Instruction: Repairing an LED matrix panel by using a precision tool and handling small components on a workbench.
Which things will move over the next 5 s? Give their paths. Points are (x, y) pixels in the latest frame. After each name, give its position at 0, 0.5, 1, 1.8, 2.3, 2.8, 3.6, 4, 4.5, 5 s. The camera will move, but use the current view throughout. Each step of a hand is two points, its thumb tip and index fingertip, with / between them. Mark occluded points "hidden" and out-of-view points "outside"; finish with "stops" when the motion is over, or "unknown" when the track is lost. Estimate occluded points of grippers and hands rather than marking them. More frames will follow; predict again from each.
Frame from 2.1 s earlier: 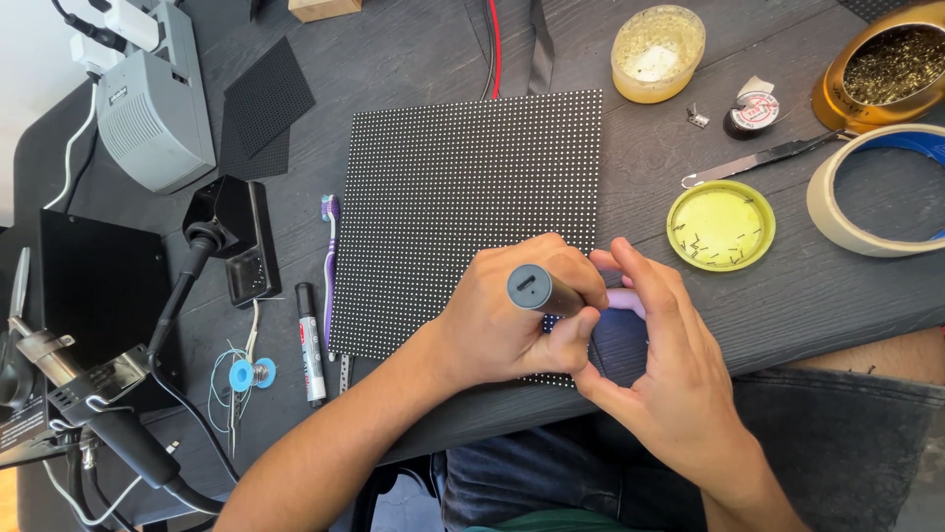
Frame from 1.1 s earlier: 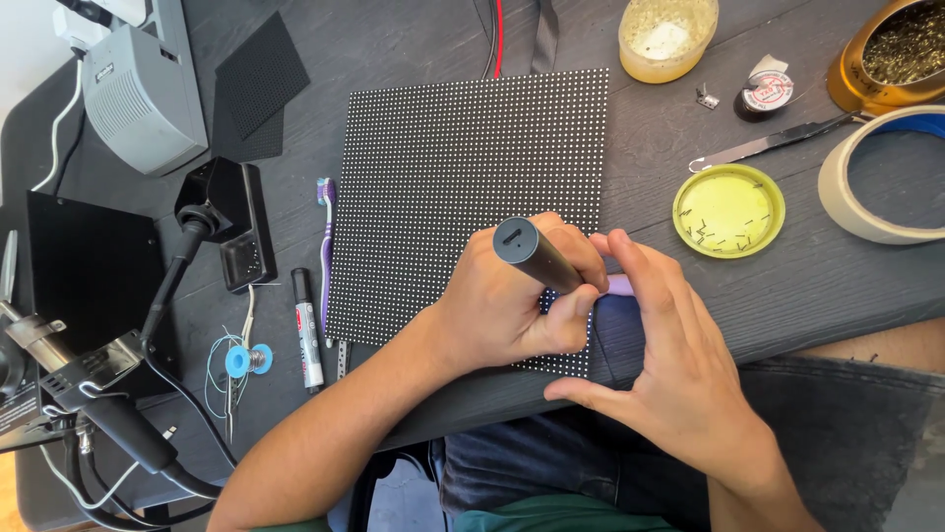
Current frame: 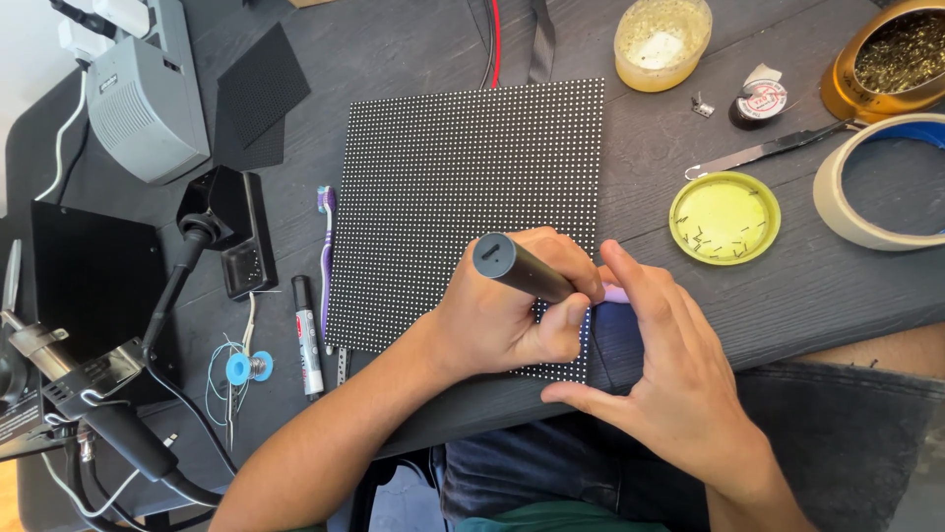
dark gray electric precision screwdriver: (527, 270) (527, 281) (514, 261) (514, 305) (524, 308) (533, 331) (536, 332) (532, 335) stops
left hand: (587, 302)/(592, 294) (588, 307)/(592, 298) (576, 295)/(586, 288) (576, 340)/(584, 324) (582, 341)/(589, 323) (589, 352)/(589, 338) stops
right hand: (548, 398)/(616, 252) (548, 402)/(613, 253) (545, 401)/(609, 257) (546, 382)/(603, 259) (557, 375)/(594, 261) (564, 375)/(598, 259) (560, 369)/(597, 261) stops

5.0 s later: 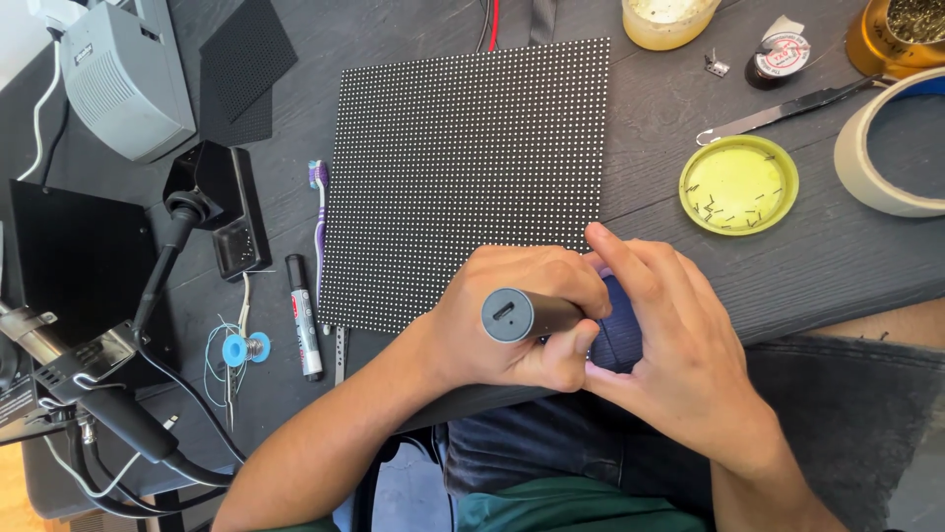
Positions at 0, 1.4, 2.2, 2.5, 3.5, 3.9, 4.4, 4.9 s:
dark gray electric precision screwdriver: (534, 316) (503, 288) (541, 342) (541, 351) (535, 361) (534, 360) (545, 370) (548, 366)
left hand: (596, 321)/(594, 312) (580, 325)/(588, 311) (589, 363)/(585, 357) (588, 368)/(590, 359) stops

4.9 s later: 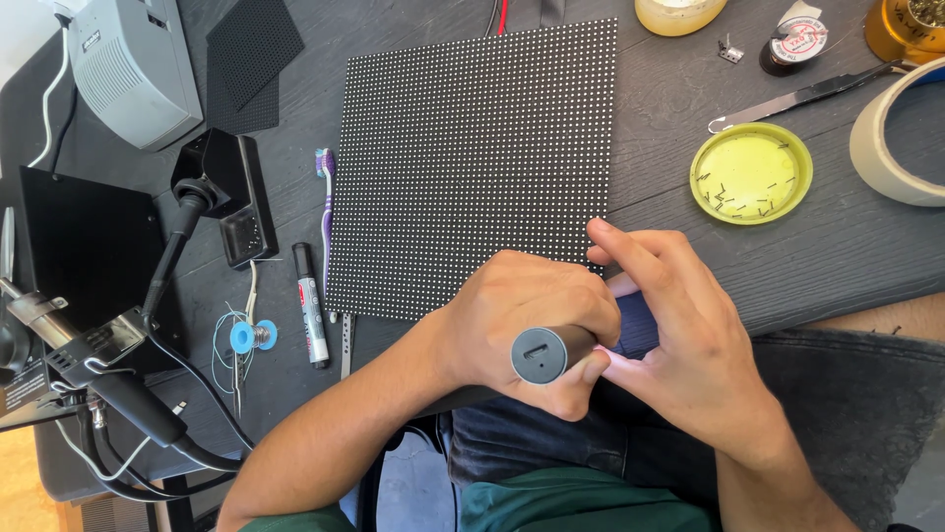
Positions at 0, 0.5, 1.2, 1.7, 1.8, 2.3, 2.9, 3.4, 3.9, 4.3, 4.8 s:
dark gray electric precision screwdriver: (557, 350) (554, 350) (555, 352) (550, 348) (551, 351) (548, 343) (544, 334) (502, 271) (338, 179) (412, 426) (359, 401)
left hand: (603, 355)/(601, 342) (603, 354)/(600, 342) (603, 355)/(599, 343) (603, 354)/(599, 344) (603, 355)/(599, 343) (601, 353)/(600, 346) (599, 350)/(599, 341) (572, 313)/(586, 303) (376, 171)/(445, 110) (396, 414)/(387, 380) (365, 399)/(354, 388)
right hand: (580, 339)/(600, 230) (578, 339)/(596, 233) (580, 338)/(595, 234) (578, 339)/(592, 235) (578, 339)/(592, 235) (578, 338)/(589, 237) (579, 338)/(588, 236) (562, 339)/(586, 236) (557, 354)/(581, 245) (552, 365)/(573, 254) (544, 373)/(562, 262)

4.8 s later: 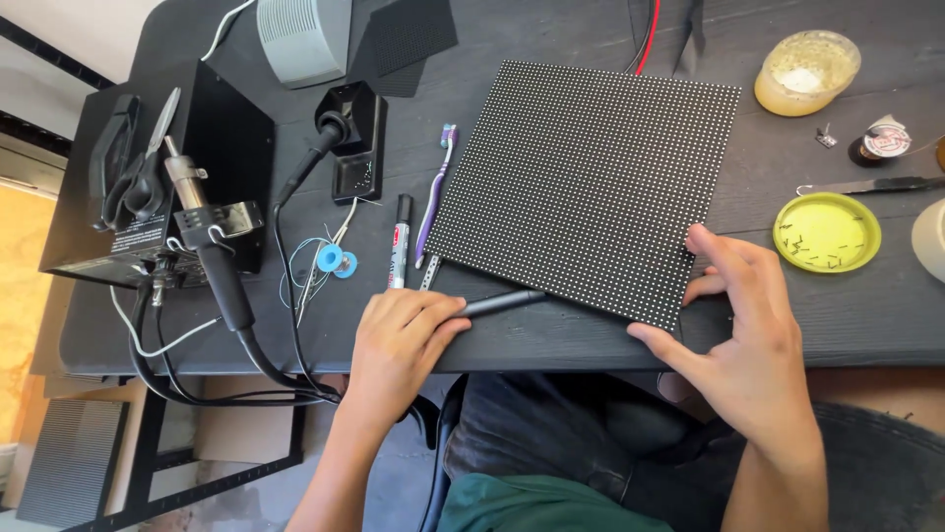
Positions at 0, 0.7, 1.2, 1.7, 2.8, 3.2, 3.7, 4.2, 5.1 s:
yellow-green plastic lid with tiny screws: (827, 232) (827, 232) (827, 232) (827, 232) (816, 245) (796, 256) stops
left hand: (465, 320)/(461, 306) (540, 286)/(542, 274) (548, 279)/(541, 277) (576, 289)/(568, 288) (800, 241)/(769, 229) (799, 233)/(787, 227) (554, 233)/(560, 216) (561, 248)/(550, 250) (618, 262)/(607, 260)
right hand: (640, 330)/(697, 232) (651, 333)/(703, 241) (670, 323)/(673, 315) (682, 314)/(682, 318) (831, 278)/(827, 279) (851, 287)/(839, 286) (690, 327)/(699, 303) (670, 312)/(670, 303) (672, 298)/(668, 288)

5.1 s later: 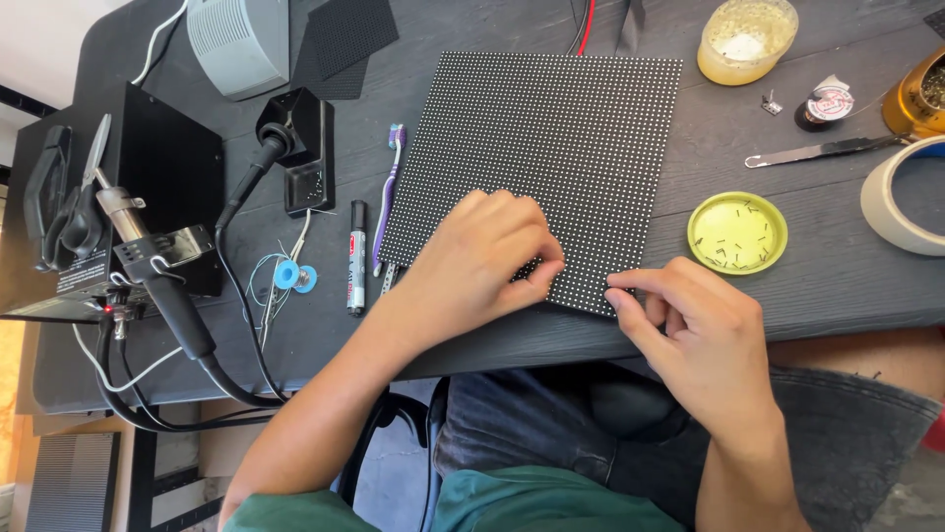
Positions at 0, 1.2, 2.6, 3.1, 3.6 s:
left hand: (557, 262)/(546, 260) (605, 268)/(589, 265) (624, 259)/(604, 267) (644, 252)/(622, 255) (723, 197)/(706, 208)
right hand: (616, 292)/(610, 283) (685, 287)/(675, 281) unknown

